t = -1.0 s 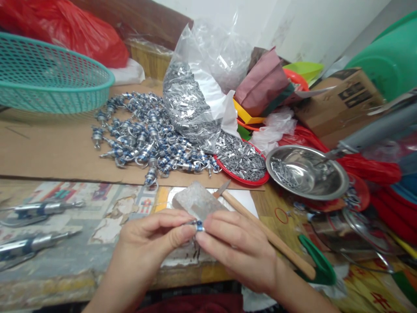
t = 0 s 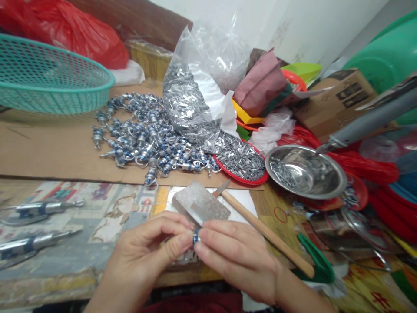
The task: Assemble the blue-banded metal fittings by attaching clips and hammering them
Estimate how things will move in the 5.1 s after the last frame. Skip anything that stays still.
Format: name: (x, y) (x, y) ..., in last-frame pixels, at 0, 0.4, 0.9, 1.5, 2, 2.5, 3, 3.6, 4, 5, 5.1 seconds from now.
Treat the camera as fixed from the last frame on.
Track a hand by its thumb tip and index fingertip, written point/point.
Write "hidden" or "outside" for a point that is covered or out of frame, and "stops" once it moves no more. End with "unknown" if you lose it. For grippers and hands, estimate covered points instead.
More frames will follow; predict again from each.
blue-banded metal fitting with ring: (196, 237) (194, 232) (200, 231) (199, 230) (195, 226) (198, 230) (198, 231) (200, 228) (206, 227) (202, 223) (202, 224)
small hammer with wooden handle: (261, 227) (261, 227) (261, 227) (261, 227) (261, 227) (257, 222) (257, 235) (260, 224) stops
left hand: (188, 235)/(193, 248) (198, 234)/(189, 212) (200, 221)/(185, 195) (199, 222)/(181, 191) (198, 222)/(181, 193) (199, 224)/(180, 193) (199, 223)/(178, 192) (195, 226)/(196, 226) (196, 226)/(204, 226) (197, 229)/(215, 224) (201, 229)/(216, 220)
right hand: (212, 259)/(195, 253) (204, 246)/(194, 239) (239, 167)/(236, 166) (205, 217)/(200, 223) (206, 242)/(200, 241) (239, 213)/(237, 205) (249, 241)/(225, 216) (240, 185)/(234, 185) (238, 166)/(237, 163) (210, 225)/(201, 225) (211, 222)/(203, 222)

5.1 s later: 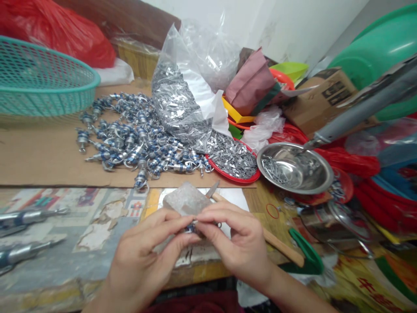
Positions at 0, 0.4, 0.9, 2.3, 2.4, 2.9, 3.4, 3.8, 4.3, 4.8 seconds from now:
blue-banded metal fitting with ring: (191, 227) (198, 230) (196, 225) (193, 238) (192, 237) (191, 232) stops
left hand: (191, 231)/(205, 222) (188, 231)/(198, 230) (186, 234)/(196, 237) (192, 228)/(174, 196) stops
right hand: (200, 224)/(191, 225) (198, 242)/(197, 225) (205, 235)/(197, 233) (229, 167)/(230, 161) (232, 164)/(232, 160) (202, 222)/(196, 228) (199, 223)/(186, 227) (206, 226)/(193, 231) (192, 216)/(179, 216) (238, 218)/(234, 207)

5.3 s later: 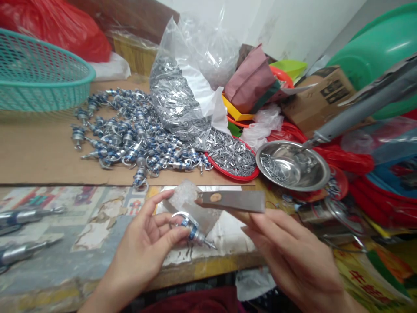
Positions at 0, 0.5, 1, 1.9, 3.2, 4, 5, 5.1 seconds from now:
blue-banded metal fitting with ring: (193, 230) (193, 234) (196, 234) (189, 222) (194, 235) (193, 231) stops
small hammer with wooden handle: (274, 233) (255, 218) (251, 218) (251, 218) (251, 218) (251, 218) (248, 216) (254, 215)
left hand: (191, 225)/(173, 193) (189, 224)/(181, 203) (182, 225)/(189, 228) (188, 226)/(197, 214) (197, 230)/(179, 197) (194, 228)/(172, 195) stops
right hand: (250, 238)/(232, 216) (237, 214)/(228, 194) (226, 166)/(225, 165) (201, 224)/(198, 215) (223, 179)/(218, 181) (196, 227)/(191, 231) (234, 211)/(231, 202) (240, 212)/(236, 204)

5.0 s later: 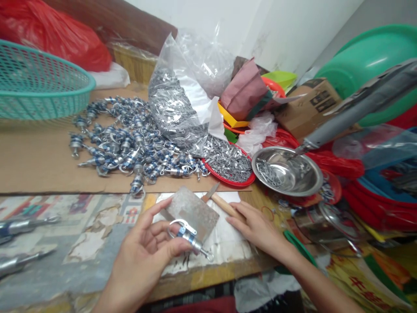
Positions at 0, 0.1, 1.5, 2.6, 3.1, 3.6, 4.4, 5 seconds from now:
blue-banded metal fitting with ring: (189, 238) (190, 237) (188, 235) (189, 238) (27, 233) stops
blue-banded metal fitting with ring: (137, 185) (137, 185) (137, 185) (137, 185) (137, 185) (134, 213) (143, 211) (190, 230)
small hammer with wooden handle: (246, 222) (252, 221) (202, 219) (258, 226) (253, 224) stops
small silver metal clip: hidden hidden hidden hidden hidden (235, 164) (187, 201) (183, 229)
left hand: (190, 233)/(170, 201) (190, 234)/(171, 202) (190, 236)/(169, 219) (180, 237)/(160, 215) (140, 193)/(133, 190) (119, 213)/(125, 208) (126, 221)/(130, 225) (176, 236)/(188, 229)
right hand: (233, 217)/(229, 207) (238, 217)/(234, 209) (188, 224)/(178, 206) (242, 223)/(233, 204) (231, 173)/(230, 168) (234, 165)/(233, 166) (191, 206)/(192, 197) (190, 241)/(200, 221)

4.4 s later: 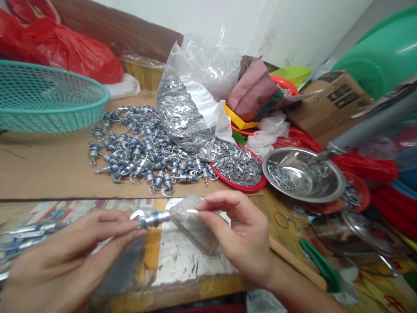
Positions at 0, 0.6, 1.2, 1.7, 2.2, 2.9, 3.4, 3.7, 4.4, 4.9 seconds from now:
blue-banded metal fitting with ring: (151, 220) (195, 243) (192, 257) (199, 250) (197, 247) (196, 248) (197, 247) (196, 247) (204, 243) (202, 238)
small hammer with wooden handle: (271, 244) (271, 244) (271, 244) (271, 244) (271, 244) (259, 232) (264, 249) (254, 256) (261, 238) (261, 238)
small silver metal clip: (192, 211) (189, 241) (178, 271) hidden hidden hidden hidden hidden hidden hidden
left hand: (135, 229)/(139, 233) (183, 246)/(195, 240) (185, 247)/(191, 252) (198, 239)/(180, 210) (194, 242)/(178, 207) (193, 240)/(177, 207) (195, 242)/(175, 206) (195, 242)/(174, 206) (196, 240)/(203, 241) (199, 240)/(199, 218)
right hand: (197, 217)/(198, 208) (196, 253)/(205, 234) (213, 264)/(195, 265) (236, 180)/(231, 180) (225, 191)/(221, 195) (241, 219)/(238, 207) (263, 262)/(235, 237) (258, 261)/(236, 235) (235, 173)/(236, 168) (210, 222)/(200, 222)

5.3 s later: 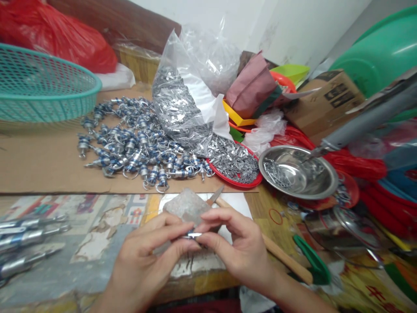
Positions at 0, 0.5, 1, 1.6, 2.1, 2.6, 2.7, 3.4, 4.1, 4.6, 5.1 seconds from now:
blue-banded metal fitting with ring: (192, 235) (198, 238) (195, 246) (194, 245) (191, 243) (192, 244) stops
left hand: (192, 237)/(202, 227) (188, 239)/(194, 244) (194, 239)/(184, 210) (191, 236)/(177, 205) stops
right hand: (201, 234)/(199, 220) (213, 251)/(198, 253) (224, 194)/(219, 193) (225, 185)/(223, 185) (202, 238)/(188, 239) (195, 230)/(189, 234) (196, 238)/(189, 239) (202, 243)/(186, 245) (199, 229)/(192, 237) (199, 219)/(189, 221) (247, 231)/(243, 217)

